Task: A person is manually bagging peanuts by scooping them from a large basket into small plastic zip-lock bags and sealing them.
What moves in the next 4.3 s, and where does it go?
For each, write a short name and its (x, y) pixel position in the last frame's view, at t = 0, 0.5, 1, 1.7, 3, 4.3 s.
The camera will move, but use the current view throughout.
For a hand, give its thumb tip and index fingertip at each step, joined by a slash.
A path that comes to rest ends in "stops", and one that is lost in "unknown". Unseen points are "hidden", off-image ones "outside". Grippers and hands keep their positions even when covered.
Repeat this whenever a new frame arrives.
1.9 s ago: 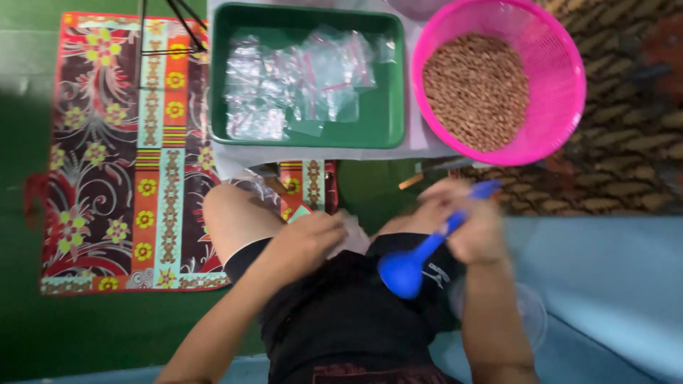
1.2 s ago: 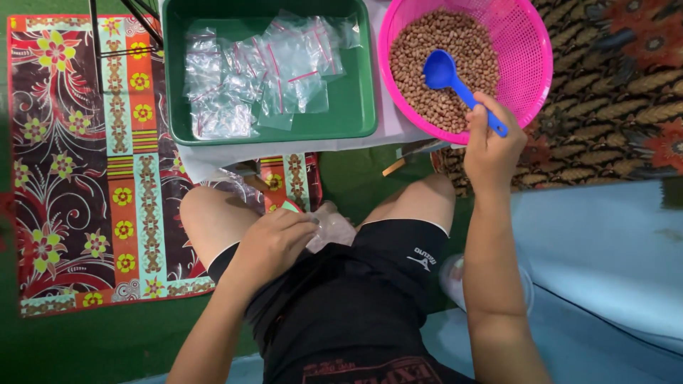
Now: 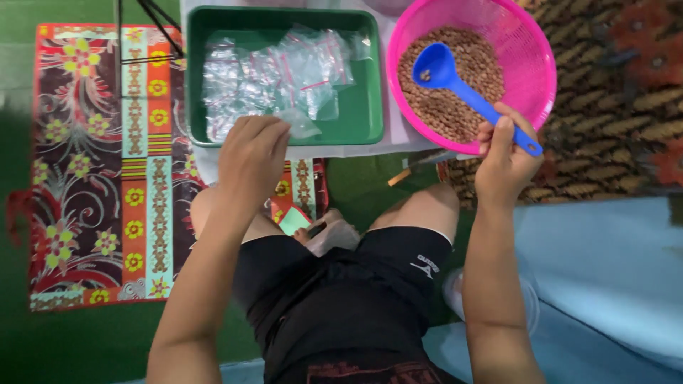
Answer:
blue plastic scoop: (466, 94) (339, 100) (359, 134) (377, 219) (398, 209) (387, 235)
small clear zip-lock bag: (298, 125) (296, 99) (296, 108) (339, 222) hidden hidden
left hand: (289, 128)/(290, 126) (292, 111)/(277, 86) (290, 119)/(287, 106) (336, 225)/(339, 219) (297, 115)/(288, 86) (295, 157)/(296, 145)
right hand: (506, 119)/(496, 107) (372, 138)/(367, 125) (393, 211)/(394, 181) (345, 227)/(346, 219) (376, 217)/(377, 204) (355, 236)/(353, 216)

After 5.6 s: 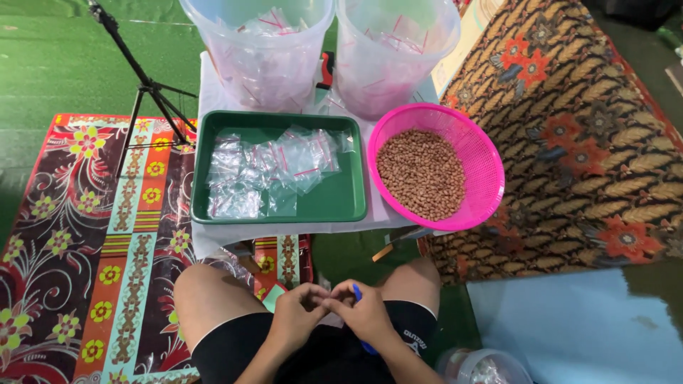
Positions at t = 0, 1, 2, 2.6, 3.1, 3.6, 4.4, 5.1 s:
blue plastic scoop: (359, 295) (362, 294) (433, 187) (446, 183) (436, 185) (343, 193) (367, 285) (370, 298)
small clear zip-lock bag: (328, 303) (338, 321) (311, 276) (315, 258) (315, 214) (309, 189) (339, 284) (337, 302)
left hand: (328, 307)/(327, 300) (325, 328)/(330, 327) (301, 284)/(302, 277) (298, 263)/(300, 261) (303, 217)/(303, 215) (303, 194)/(293, 183) (335, 287)/(335, 281) (335, 300)/(337, 295)
right hand: (329, 305)/(332, 301) (346, 309)/(344, 308) (448, 201)/(445, 194) (468, 201)/(463, 192) (468, 206)/(461, 197) (366, 226)/(361, 212) (346, 305)/(347, 268) (346, 302)/(343, 295)

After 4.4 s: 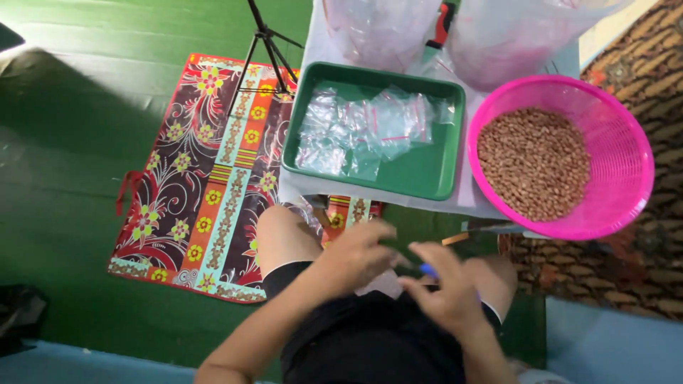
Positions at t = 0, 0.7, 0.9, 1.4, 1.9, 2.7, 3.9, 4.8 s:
blue plastic scoop: (429, 271) (429, 284) (430, 283) (585, 255) (443, 129) (481, 312) (443, 283) (406, 275)
small clear zip-lock bag: (399, 261) (393, 277) (393, 281) (680, 196) hidden hidden hidden hidden
small clear zip-lock bag: hidden hidden hidden hidden hidden hidden (380, 189) (375, 259)
left hand: (394, 263)/(396, 256) (392, 274)/(395, 270) (389, 278)/(392, 273) (353, 280)/(350, 273) (357, 288)/(348, 283) (370, 232)/(363, 230) (375, 200)/(375, 205) (379, 277)/(375, 273)
right hand: (402, 283)/(412, 247) (402, 280)/(401, 272) (404, 284)/(402, 277) outside (434, 129)/(417, 92) (461, 277)/(468, 286) (412, 261)/(421, 245) (371, 271)/(380, 267)

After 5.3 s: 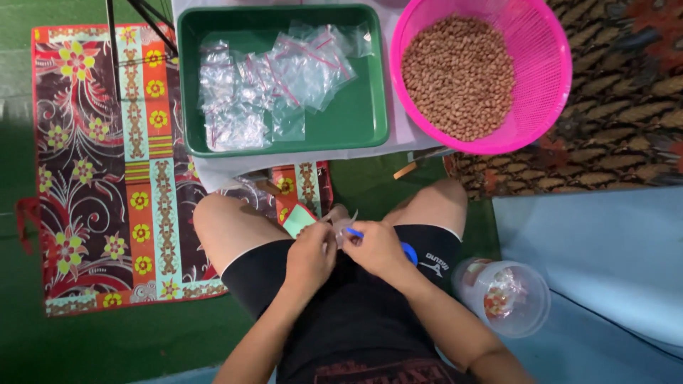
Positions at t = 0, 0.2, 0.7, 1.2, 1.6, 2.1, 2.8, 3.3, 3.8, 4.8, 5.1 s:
blue plastic scoop: (374, 240) (378, 237) (418, 213) (457, 103) (480, 94) (480, 95) (368, 108) (397, 151) (386, 240) stops
small clear zip-lock bag: (341, 228) (337, 227) (312, 213) (261, 189) (251, 173) (272, 141) (303, 112) (301, 130) (344, 236) stops
left hand: (334, 236)/(330, 233) (333, 244)/(334, 245) (309, 224)/(311, 216) (255, 208)/(258, 197) (247, 190)/(248, 178) (271, 149)/(268, 149) (299, 116)/(287, 109) (295, 131)/(294, 119) (341, 240)/(339, 234) (338, 238)/(339, 237) (335, 238)/(337, 238)
right hand: (342, 241)/(351, 243) (345, 239)/(355, 241) (489, 182)/(445, 179) (473, 124)/(472, 110) (504, 119)/(498, 105) (507, 120)/(498, 107) (412, 143)/(401, 123) (446, 241)/(428, 199) (347, 232)/(345, 231) (345, 237)/(346, 241) (347, 237)/(348, 236)

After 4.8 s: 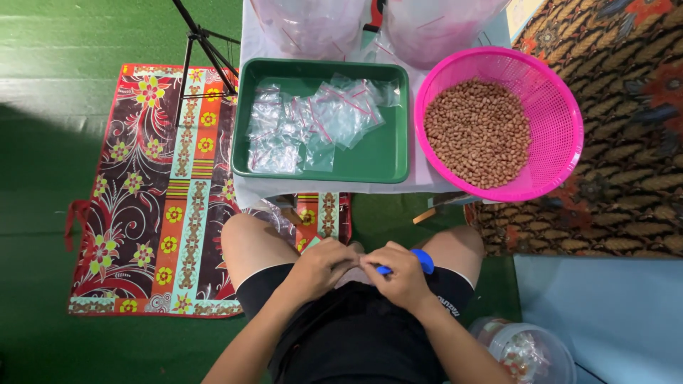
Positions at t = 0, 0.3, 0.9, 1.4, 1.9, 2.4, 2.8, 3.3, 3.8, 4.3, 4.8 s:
blue plastic scoop: (401, 267) (403, 267) (409, 264) (414, 241) (414, 256) (412, 265) (406, 276) (412, 260) (409, 267) (410, 263) (417, 267)
small clear zip-lock bag: hidden hidden hidden hidden hidden (333, 114) (370, 200) (363, 256) (367, 242) (364, 246) (356, 248)
left hand: (356, 262)/(357, 261) (353, 262)/(355, 262) (355, 253)/(357, 252) (335, 27)/outside (341, 139)/(338, 128) (337, 120)/(321, 127) (367, 194)/(370, 206) (364, 265)/(360, 232) (361, 263)/(361, 262) (357, 258)/(354, 252) (356, 255)/(359, 251)
right hand: (362, 261)/(363, 265) (365, 261)/(366, 260) (368, 257)/(371, 250) (392, 242)/(396, 227) (390, 258)/(392, 251) (386, 265)/(387, 260) (393, 246)/(389, 223) (378, 253)/(388, 223) (363, 263)/(376, 257) (371, 259)/(375, 258) (403, 246)/(396, 237)

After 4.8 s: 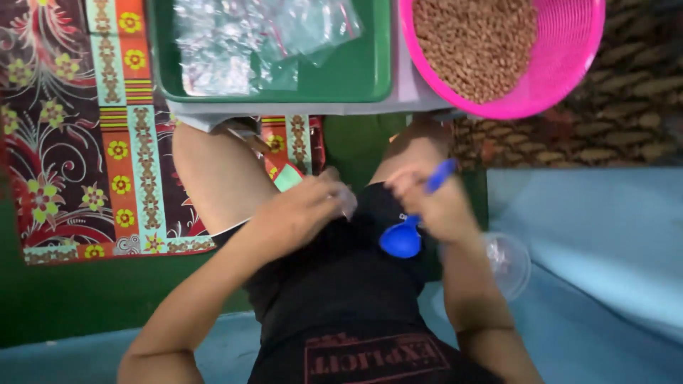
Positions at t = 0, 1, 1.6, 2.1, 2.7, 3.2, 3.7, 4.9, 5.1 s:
blue plastic scoop: (416, 213) (542, 75) (525, 77) (542, 62) (544, 64) (529, 71) (523, 67) (545, 54) (504, 57)
small clear zip-lock bag: (346, 201) (327, 147) (349, 89) (358, 84) (367, 74) (366, 76) (366, 72) (365, 65) (361, 67)
left hand: (347, 210)/(350, 204) (315, 166)/(318, 151) (345, 94)/(341, 92) (359, 93)/(358, 87) (365, 79)/(364, 75) (365, 80)/(364, 76) (361, 85)/(364, 76) (360, 78)/(360, 75) (361, 75)/(351, 64)
right hand: (400, 190)/(392, 180) (572, 105)/(564, 91) (549, 94)/(539, 84) (577, 87)/(563, 76) (582, 87)/(567, 77) (565, 89)/(550, 82) (557, 84)/(547, 74) (597, 82)/(580, 69) (560, 89)/(541, 74)

